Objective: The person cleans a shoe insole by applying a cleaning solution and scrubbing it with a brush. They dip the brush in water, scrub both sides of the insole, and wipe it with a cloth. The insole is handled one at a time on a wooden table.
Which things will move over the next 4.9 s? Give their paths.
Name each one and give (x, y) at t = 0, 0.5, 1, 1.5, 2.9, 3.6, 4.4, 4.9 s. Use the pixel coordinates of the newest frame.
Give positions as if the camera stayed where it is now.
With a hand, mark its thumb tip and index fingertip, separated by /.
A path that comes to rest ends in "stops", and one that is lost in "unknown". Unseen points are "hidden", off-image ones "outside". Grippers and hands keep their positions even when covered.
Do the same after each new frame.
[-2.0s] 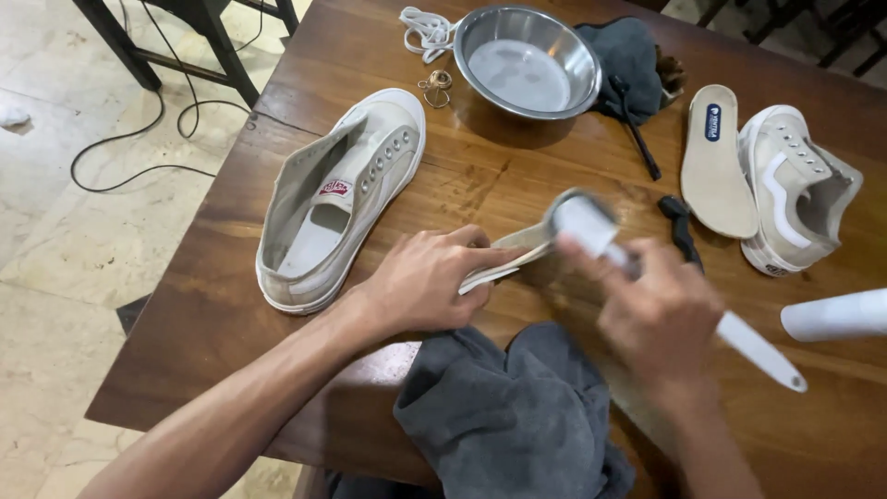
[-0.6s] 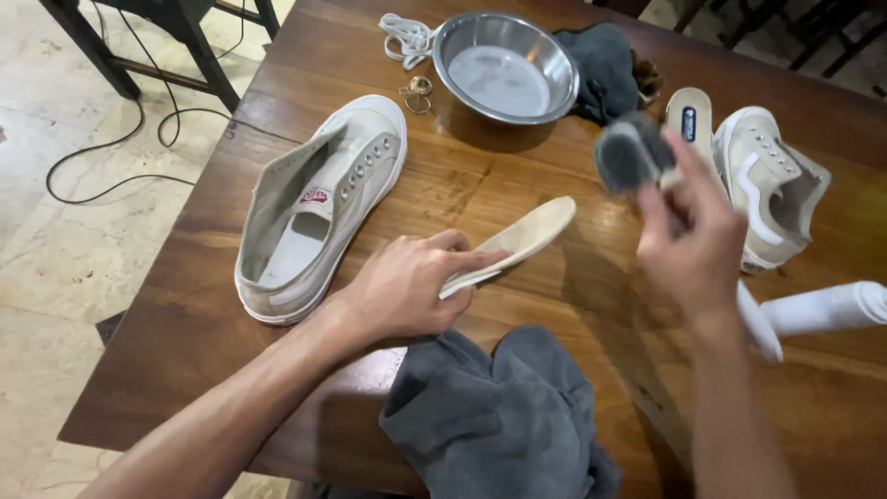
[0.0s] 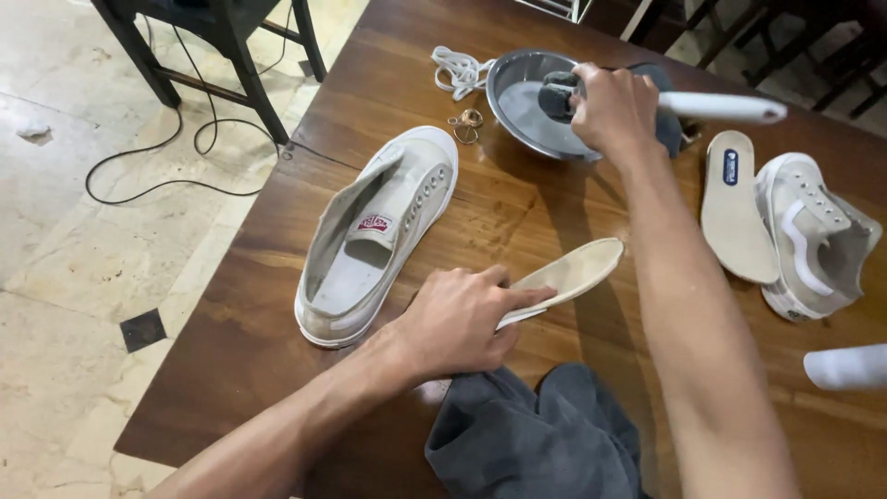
right hand: (575, 98)/(576, 74) (611, 100)/(616, 68) (658, 285)/(631, 259) (700, 267)/(689, 217) (704, 255)/(675, 219) (651, 279)/(650, 238) (612, 299)/(616, 262) (644, 294)/(649, 251)

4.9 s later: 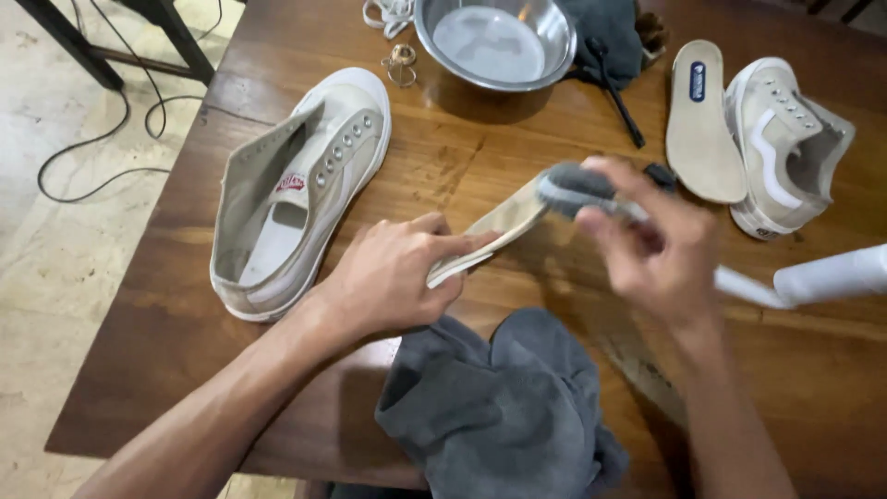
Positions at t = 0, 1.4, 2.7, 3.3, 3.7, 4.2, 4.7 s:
left hand: (452, 277)/(496, 233) (454, 284)/(510, 238) (470, 273)/(478, 250) (472, 274)/(476, 255) (469, 282)/(471, 262) (478, 271)/(487, 242) (476, 275)/(485, 247)
right hand: (574, 224)/(574, 176) (630, 196)/(607, 177) (551, 246)/(538, 200) (567, 223)/(556, 187) (525, 251)/(529, 202) (545, 296)/(557, 231) (577, 256)/(585, 199)

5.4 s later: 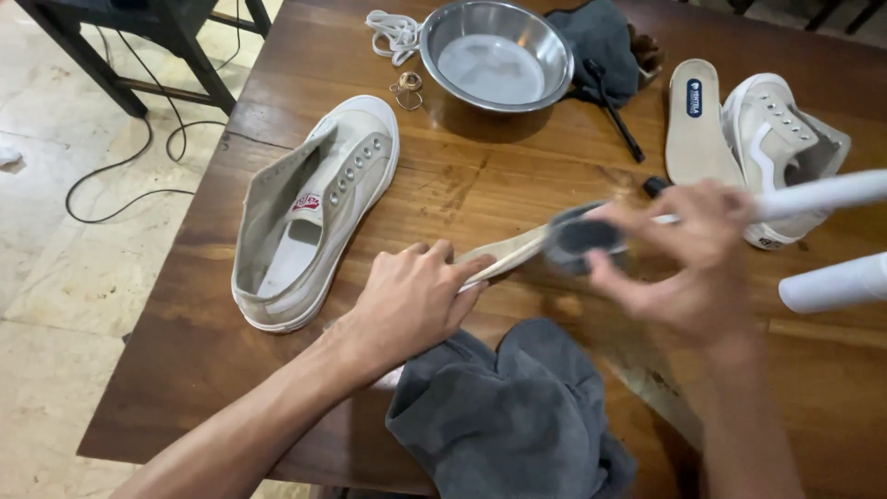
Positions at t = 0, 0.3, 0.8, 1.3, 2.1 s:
right hand: (589, 267)/(594, 225) (561, 271)/(557, 232) (609, 243)/(615, 210) (609, 249)/(615, 212) (556, 284)/(558, 244)

